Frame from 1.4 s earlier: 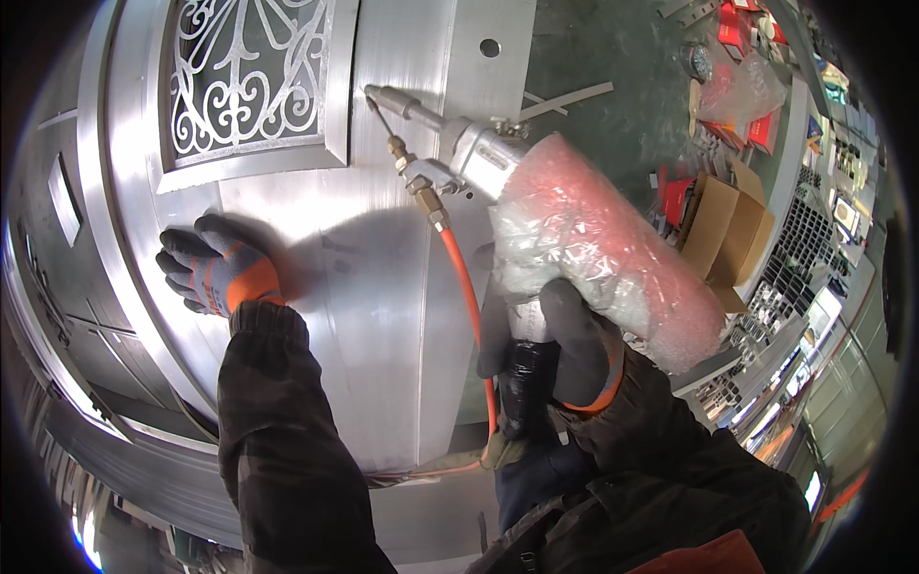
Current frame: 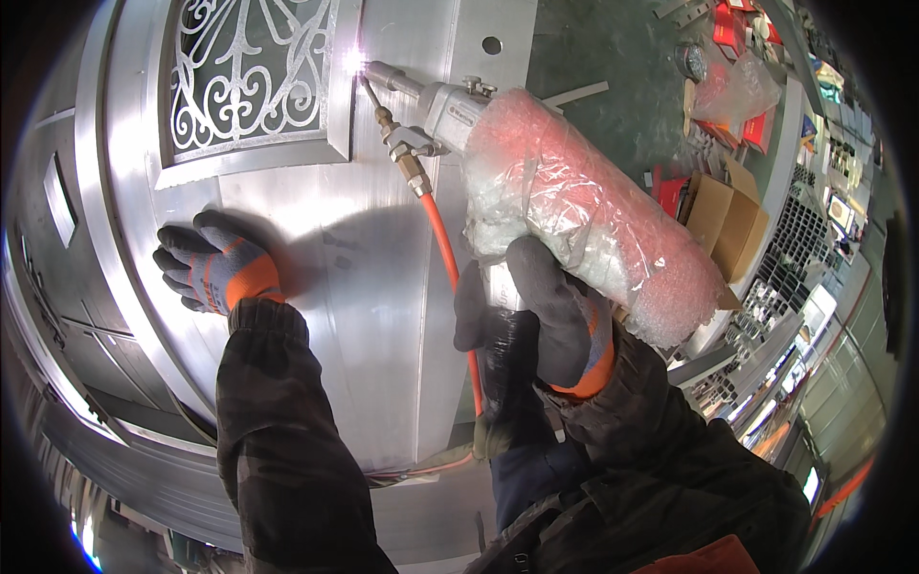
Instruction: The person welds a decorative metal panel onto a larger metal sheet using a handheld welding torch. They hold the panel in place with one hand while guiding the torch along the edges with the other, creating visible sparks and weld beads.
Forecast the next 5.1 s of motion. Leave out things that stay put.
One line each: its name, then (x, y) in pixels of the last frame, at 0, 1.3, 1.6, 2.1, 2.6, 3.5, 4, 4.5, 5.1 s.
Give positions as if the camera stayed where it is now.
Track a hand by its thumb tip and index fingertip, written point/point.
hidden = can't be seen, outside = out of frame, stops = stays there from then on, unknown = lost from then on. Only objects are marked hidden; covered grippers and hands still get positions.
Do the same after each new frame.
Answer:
welding torch wrapped in pink bubble wrap: (538, 177) (547, 173) (533, 179) (531, 197) (564, 200) (534, 191) (532, 198) (558, 205) (596, 188)
right hand: (529, 216)/(462, 304) (530, 226)/(462, 272) (505, 234)/(458, 317) (500, 269)/(463, 305) (545, 264)/(473, 302) (529, 246)/(462, 330) (525, 241)/(458, 321) (534, 271)/(468, 287) (572, 260)/(529, 311)

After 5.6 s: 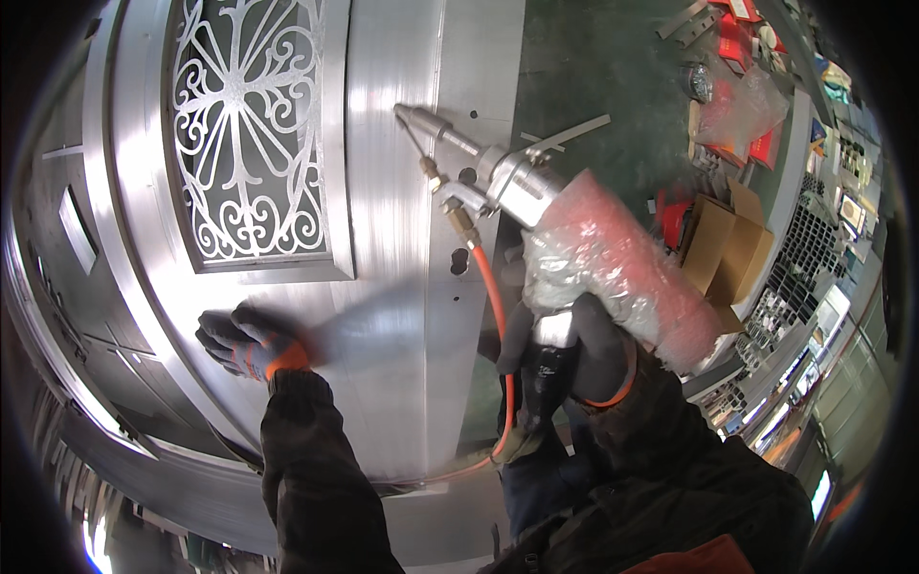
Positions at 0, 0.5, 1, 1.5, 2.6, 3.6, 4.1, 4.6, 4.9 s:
welding torch wrapped in pink bubble wrap: (589, 247) (624, 185) (617, 185) (568, 73) (535, 164) (536, 162) (565, 188) (535, 157) (527, 162)
left hand: (245, 304)/(206, 318) (242, 310)/(203, 321) (246, 301)/(212, 314) (249, 319)/(220, 333) stops
right hand: (588, 294)/(513, 293) (655, 218)/(541, 216) (611, 234)/(536, 248) (561, 124)/(495, 172) (532, 223)/(456, 244) (539, 222)/(457, 227) (533, 241)/(493, 268) (484, 210)/(466, 243) (463, 221)/(457, 255)

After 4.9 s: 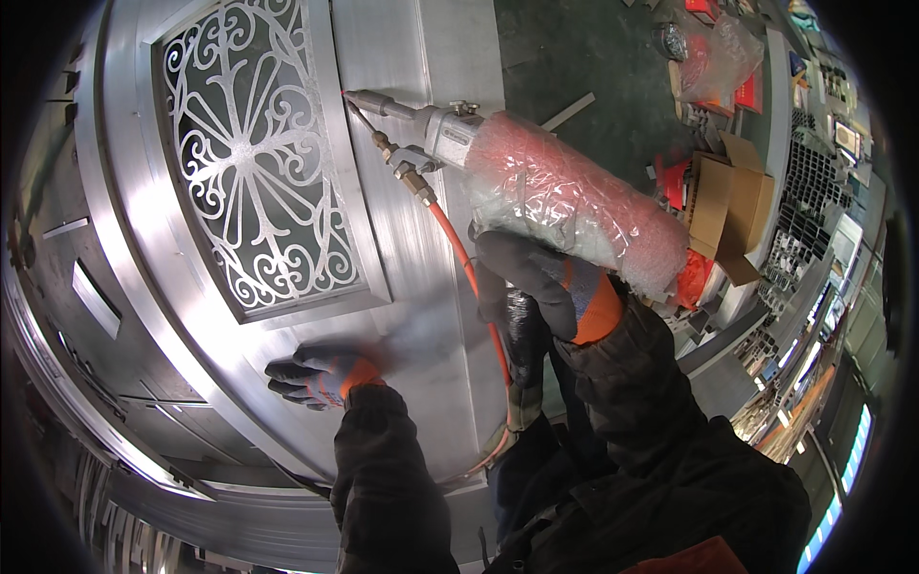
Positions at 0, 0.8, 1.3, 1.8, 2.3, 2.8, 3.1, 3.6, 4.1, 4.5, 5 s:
welding torch wrapped in pink bubble wrap: (528, 184) (533, 196) (573, 221) (573, 240) (556, 250) (551, 264) (540, 266) (533, 274) (525, 284) (571, 284) (597, 112)
right hand: (484, 246)/(483, 273) (495, 269)/(487, 288) (557, 271)/(520, 287) (566, 286)/(537, 334) (544, 308)/(520, 326) (519, 325)/(504, 321) (518, 316)/(500, 333) (505, 325)/(494, 355) (508, 340)/(497, 351) (550, 340)/(530, 369) (579, 176)/(529, 182)

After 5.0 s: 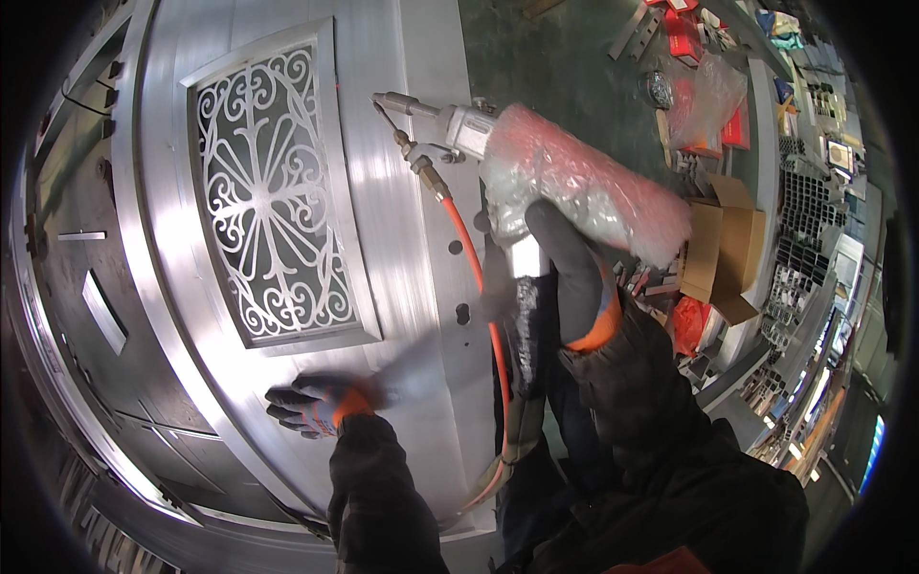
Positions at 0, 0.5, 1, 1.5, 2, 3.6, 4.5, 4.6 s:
welding torch wrapped in pink bubble wrap: (546, 168) (484, 33) (465, 19) (463, 22) (466, 31) (473, 67) (478, 90) (478, 90)
right hand: (530, 224)/(492, 232) (473, 52)/(436, 96) (449, 35)/(424, 76) (446, 42)/(425, 82) (445, 53)/(430, 84) (461, 87)/(437, 130) (466, 116)/(443, 154) (465, 116)/(444, 155)

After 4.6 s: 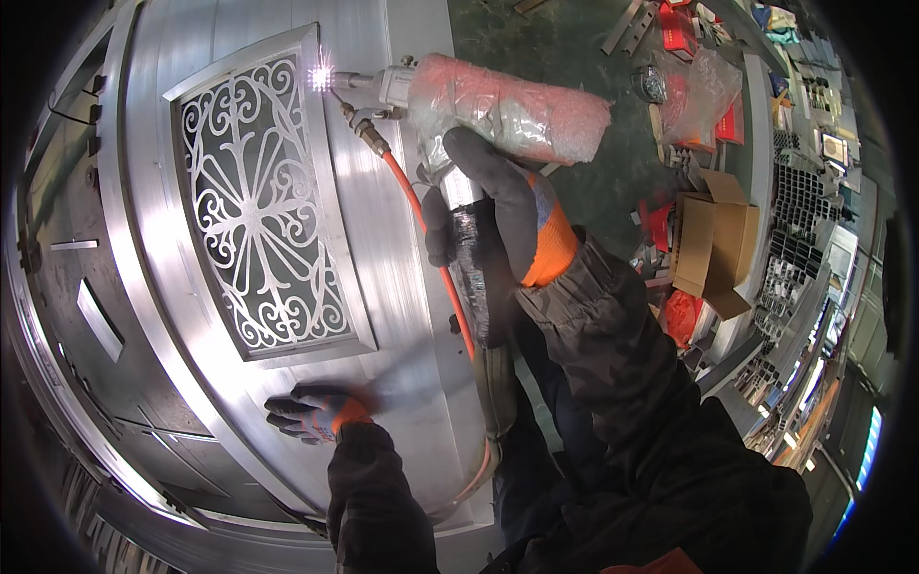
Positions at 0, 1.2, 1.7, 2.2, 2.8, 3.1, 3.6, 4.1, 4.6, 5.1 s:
welding torch wrapped in pink bubble wrap: (470, 106) (465, 67) (459, 69) (459, 80) (467, 98) (467, 107) (470, 124) (474, 138) (474, 156) (478, 173)
right hand: (456, 135)/(434, 173) (450, 92)/(428, 132) (448, 98)/(421, 151) (444, 109)/(423, 145) (457, 125)/(432, 161) (455, 136)/(432, 178) (455, 156)/(438, 198) (457, 172)/(439, 204) (461, 192)/(435, 213) (466, 205)/(445, 234)

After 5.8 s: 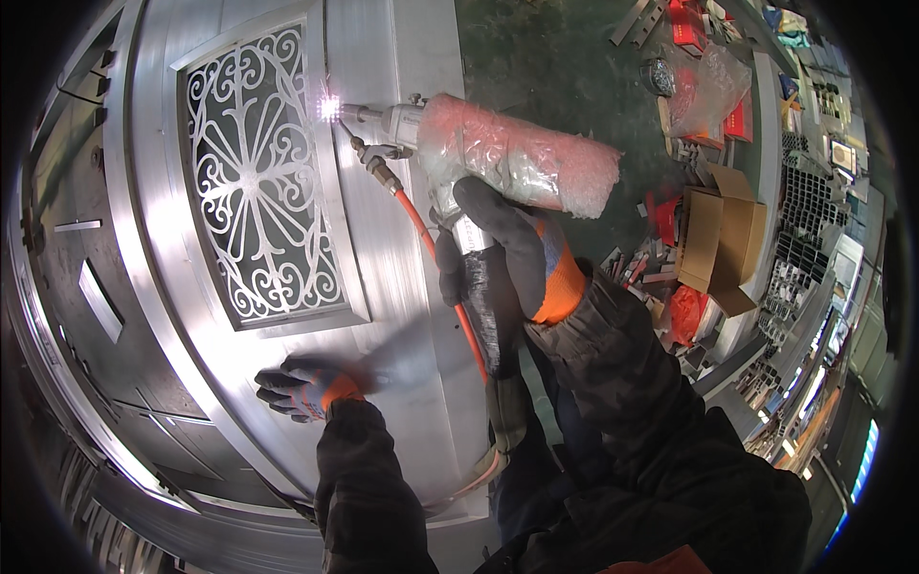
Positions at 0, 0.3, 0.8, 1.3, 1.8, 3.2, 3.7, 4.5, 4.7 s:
welding torch wrapped in pink bubble wrap: (480, 152) (481, 163) (484, 180) (528, 174) (521, 157) (481, 214) (485, 222) (480, 229) (480, 229)
right hand: (465, 185)/(445, 208) (467, 198)/(448, 219) (470, 215)/(453, 228) (514, 221)/(476, 226) (509, 202)/(467, 221) (466, 250)/(435, 267) (472, 255)/(446, 281) (473, 269)/(445, 274) (471, 269)/(443, 277)

